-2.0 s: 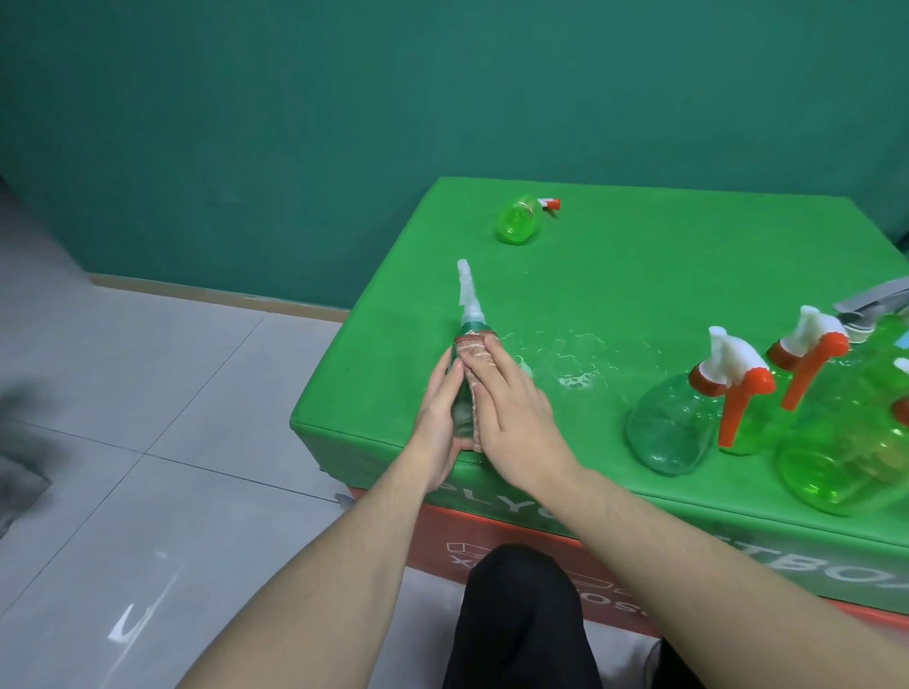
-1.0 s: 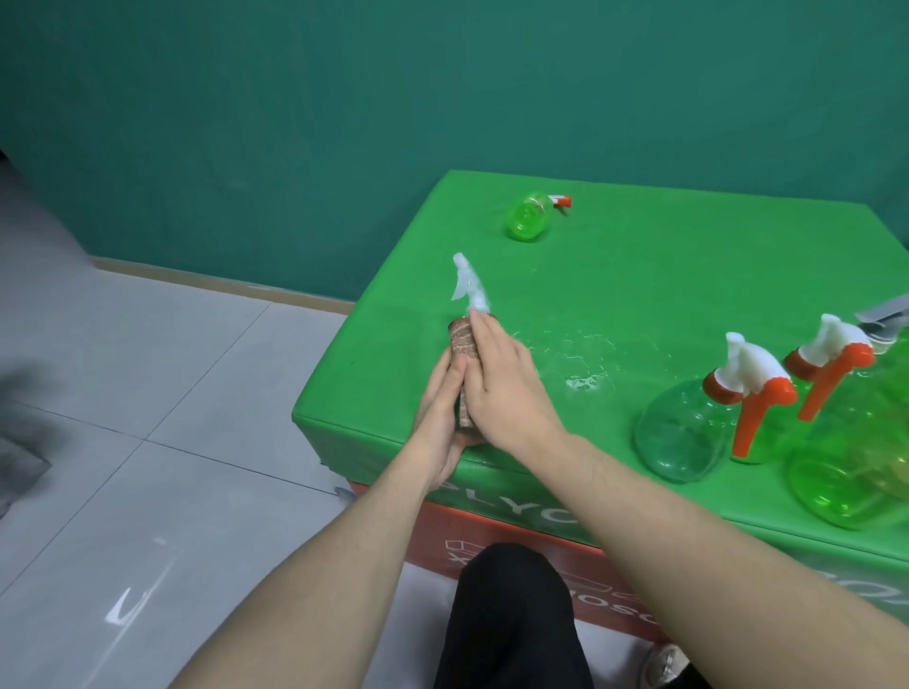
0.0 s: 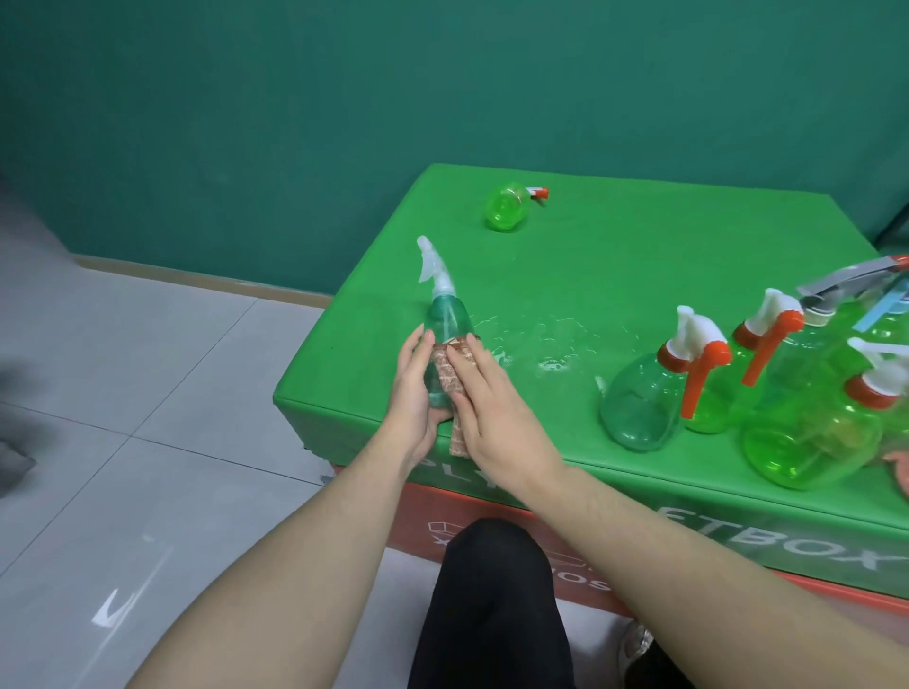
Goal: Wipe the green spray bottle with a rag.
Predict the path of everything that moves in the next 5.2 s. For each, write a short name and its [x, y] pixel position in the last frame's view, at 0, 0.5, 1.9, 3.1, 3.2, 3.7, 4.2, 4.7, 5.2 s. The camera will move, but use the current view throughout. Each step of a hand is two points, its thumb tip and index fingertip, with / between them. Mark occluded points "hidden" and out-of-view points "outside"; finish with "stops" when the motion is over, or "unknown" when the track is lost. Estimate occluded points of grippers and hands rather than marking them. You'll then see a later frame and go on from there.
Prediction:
teal spray bottle with white trigger: [447, 335] [454, 330] [477, 332] [476, 336] [470, 338] [503, 353] [492, 350] [474, 339] [505, 358]
brown patterned rag: [454, 386] [460, 369] [489, 380] [492, 403] [492, 402] [509, 347] [512, 359] [500, 406] [514, 352]
left hand: [435, 335]/[436, 329] [442, 329]/[475, 332] [472, 336]/[492, 338] [473, 318]/[467, 329] [475, 329]/[467, 330] [502, 346]/[503, 331] [517, 347]/[491, 331] [474, 338]/[470, 327] [525, 356]/[504, 332]
right hand: [456, 388]/[450, 344] [458, 364]/[451, 319] [494, 378]/[478, 339] [497, 387]/[483, 343] [499, 387]/[486, 340] [515, 335]/[506, 301] [517, 337]/[500, 302] [502, 381]/[484, 344] [521, 330]/[504, 295]

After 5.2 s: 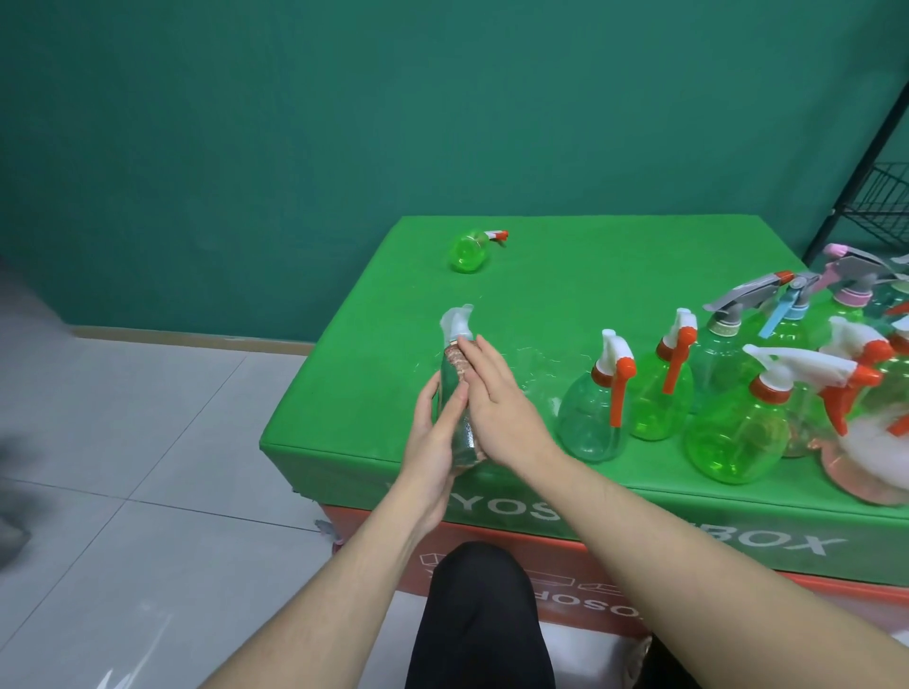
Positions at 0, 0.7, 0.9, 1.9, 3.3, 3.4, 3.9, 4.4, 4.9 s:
teal spray bottle with white trigger: [457, 389] [433, 373] [438, 371] [454, 386] [526, 400] [534, 397] [534, 398] [540, 390] [540, 390]
brown patterned rag: [464, 384] [456, 432] [453, 430] [480, 402] [596, 526] [606, 532] [602, 530] [559, 537] [445, 452]
left hand: [470, 386]/[457, 366] [437, 365]/[428, 364] [438, 369]/[445, 375] [475, 392]/[469, 380] [563, 436]/[508, 392] [571, 430]/[514, 387] [574, 430]/[513, 392] [522, 429]/[490, 391] [417, 380]/[414, 367]
right hand: [467, 364]/[453, 335] [460, 412]/[441, 380] [457, 419]/[439, 381] [481, 366]/[465, 338] [587, 451]/[568, 475] [599, 455]/[581, 483] [594, 455]/[585, 477] [533, 456]/[527, 479] [448, 378]/[447, 388]

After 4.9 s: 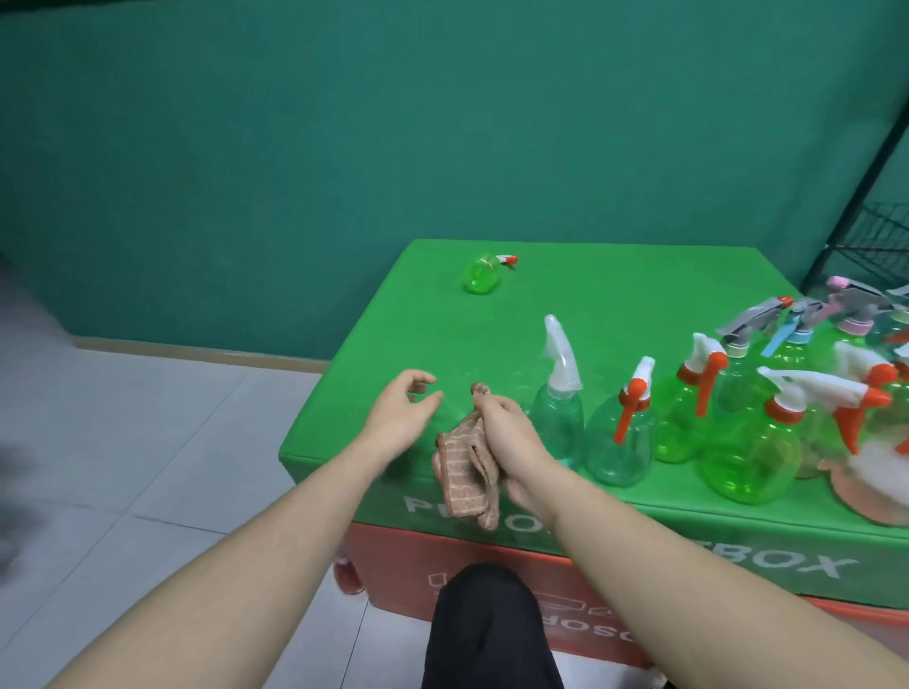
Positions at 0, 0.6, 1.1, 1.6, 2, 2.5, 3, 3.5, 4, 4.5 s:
green spray bottle with orange trigger: [484, 273] [484, 273] [487, 263] [453, 299] [402, 364] [401, 405] [391, 419] [400, 421] [398, 417] [388, 418]
brown patterned rag: [467, 465] [446, 368] [455, 365] [451, 373] [438, 407] [458, 440] [475, 386] [426, 400] [429, 398] [427, 393]
left hand: [440, 394]/[436, 382] [467, 286]/[457, 268] [503, 280]/[489, 253] [458, 312]/[446, 276] [408, 382]/[387, 331] [415, 428]/[389, 367] [405, 440]/[386, 386] [415, 435]/[401, 387] [413, 427]/[394, 386] [406, 418]/[382, 386]
right hand: [472, 392]/[468, 402] [457, 329]/[484, 328] [468, 341]/[494, 334] [467, 343]/[492, 336] [444, 370]/[466, 353] [457, 393]/[459, 370] [487, 351]/[494, 331] [408, 389]/[409, 369] [432, 404]/[430, 374] [423, 405]/[421, 373]

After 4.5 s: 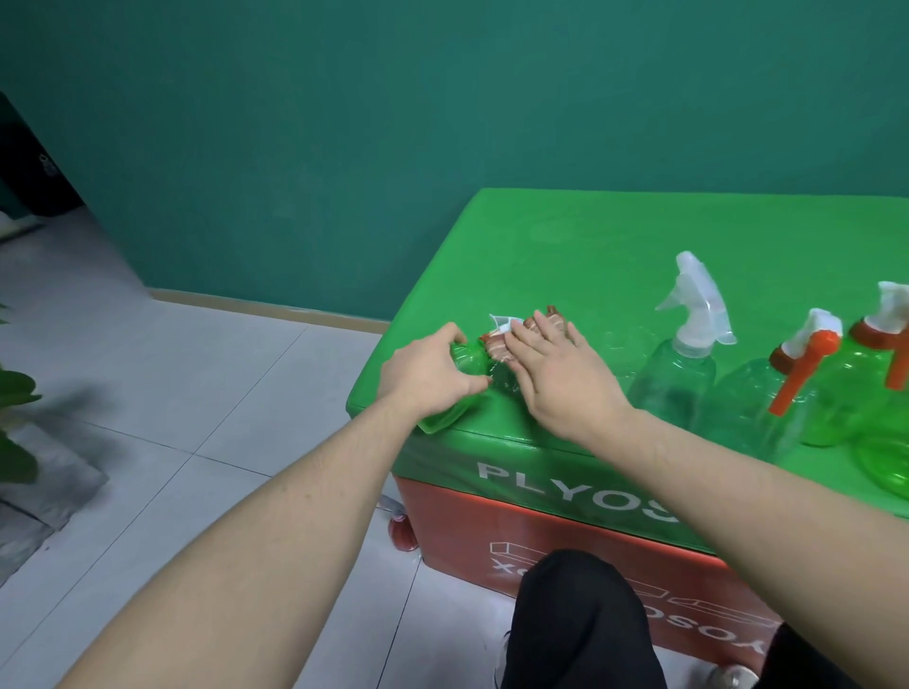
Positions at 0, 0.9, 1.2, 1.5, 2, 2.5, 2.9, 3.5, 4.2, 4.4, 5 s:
green spray bottle with orange trigger: [467, 372] [457, 364] [478, 362] [494, 367] [506, 409] [526, 437] [547, 452] [577, 461] [523, 454] [517, 449] [532, 414]
brown patterned rag: [514, 345] [549, 362] [522, 350] [533, 368] [566, 391] [595, 449] [641, 492] [608, 408] [556, 423] [554, 421] [544, 327]
left hand: [488, 373]/[460, 336] [475, 379]/[443, 325] [510, 379]/[467, 325] [530, 377]/[479, 330] [535, 426]/[491, 364] [548, 462]/[521, 384] [579, 445]/[526, 386] [580, 450]/[572, 417] [532, 431]/[523, 412] [522, 423]/[523, 417] [519, 391]/[550, 408]
right hand: [511, 358]/[507, 323] [571, 321]/[551, 318] [543, 300]/[529, 283] [549, 332]/[527, 327] [587, 344]/[550, 352] [615, 385]/[577, 403] [674, 424]/[634, 444] [615, 363]/[584, 372] [551, 363]/[515, 390] [553, 364]/[527, 383] [561, 328]/[535, 318]

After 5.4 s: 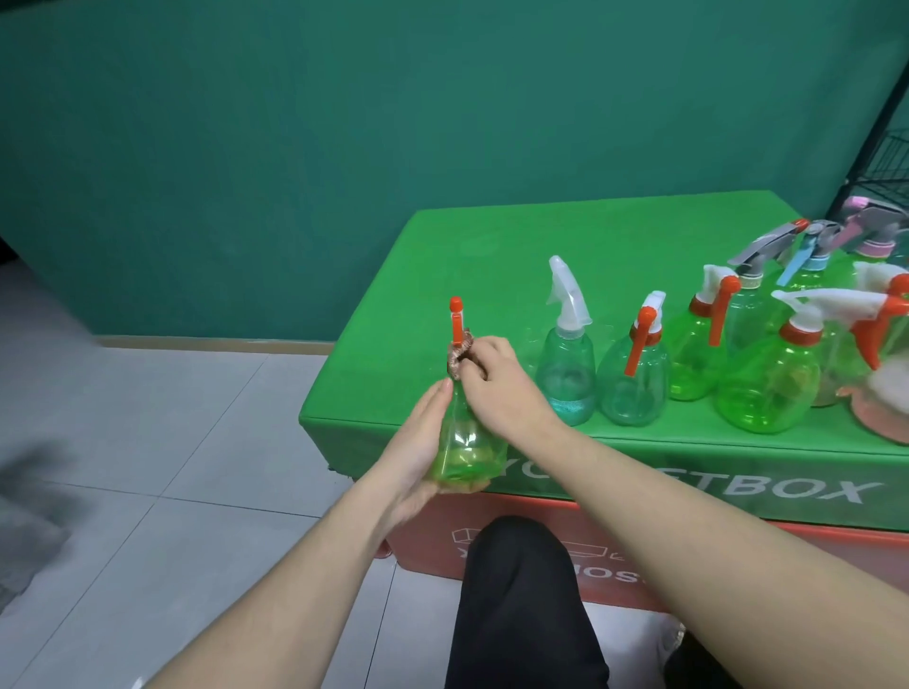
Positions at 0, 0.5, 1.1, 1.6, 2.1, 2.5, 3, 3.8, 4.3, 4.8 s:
green spray bottle with orange trigger: [466, 412] [455, 402] [471, 404] [472, 398] [441, 394] [477, 402] [483, 407] [498, 412] [508, 427] [498, 397]
brown patterned rag: [462, 358] [451, 356] [455, 354] [467, 350] [463, 405] [472, 368] [484, 385] [498, 375] [506, 393] [514, 412]
left hand: [448, 381]/[470, 383] [435, 371]/[444, 363] [459, 369]/[468, 371] [448, 366]/[463, 361] [436, 351]/[453, 376] [467, 389]/[497, 382] [470, 375]/[478, 369] [493, 391]/[491, 368] [489, 406]/[504, 384] [477, 355]/[497, 368]
right hand: [463, 361]/[451, 367] [461, 364]/[445, 349] [468, 360]/[446, 348] [479, 358]/[451, 339] [476, 428]/[450, 404] [487, 384]/[467, 346] [496, 398]/[473, 378] [512, 387]/[492, 347] [517, 404]/[485, 386] [523, 446]/[494, 407]

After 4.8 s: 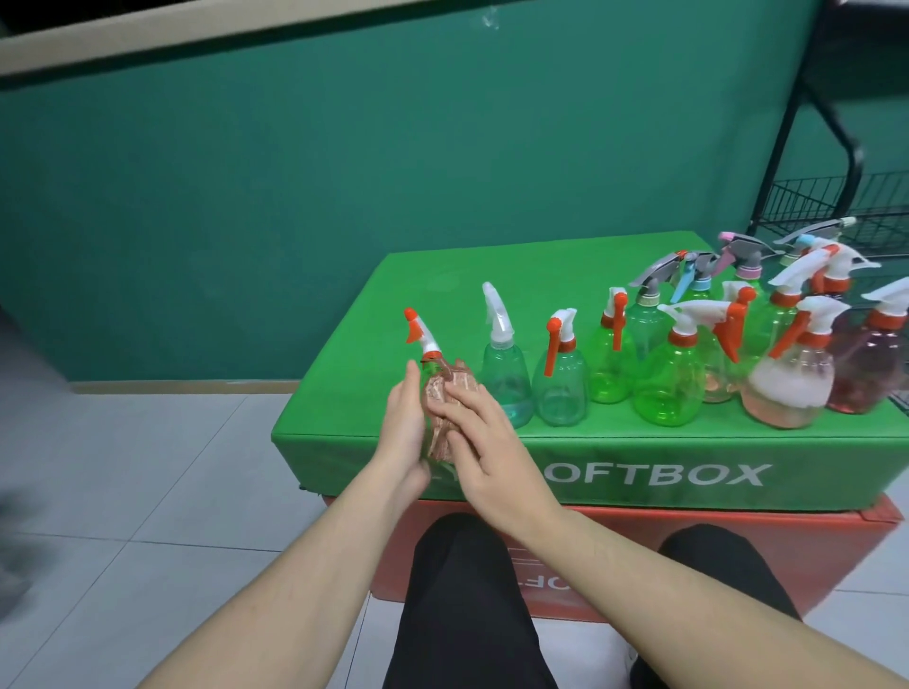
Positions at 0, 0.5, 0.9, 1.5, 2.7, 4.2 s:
green spray bottle with orange trigger: [439, 398] [453, 409] [455, 406] [427, 394] [451, 428] [457, 424]
brown patterned rag: [447, 405] [449, 379] [453, 369] [441, 406] [442, 405] [455, 406]
left hand: [419, 362]/[439, 375] [439, 384]/[449, 374] [431, 384]/[447, 373] [427, 360]/[416, 362] [438, 390]/[446, 387] [438, 396]/[448, 386]
right hand: [455, 433]/[431, 402] [456, 394]/[446, 356] [462, 378]/[447, 348] [444, 431]/[432, 398] [451, 394]/[439, 376] [468, 396]/[451, 376]

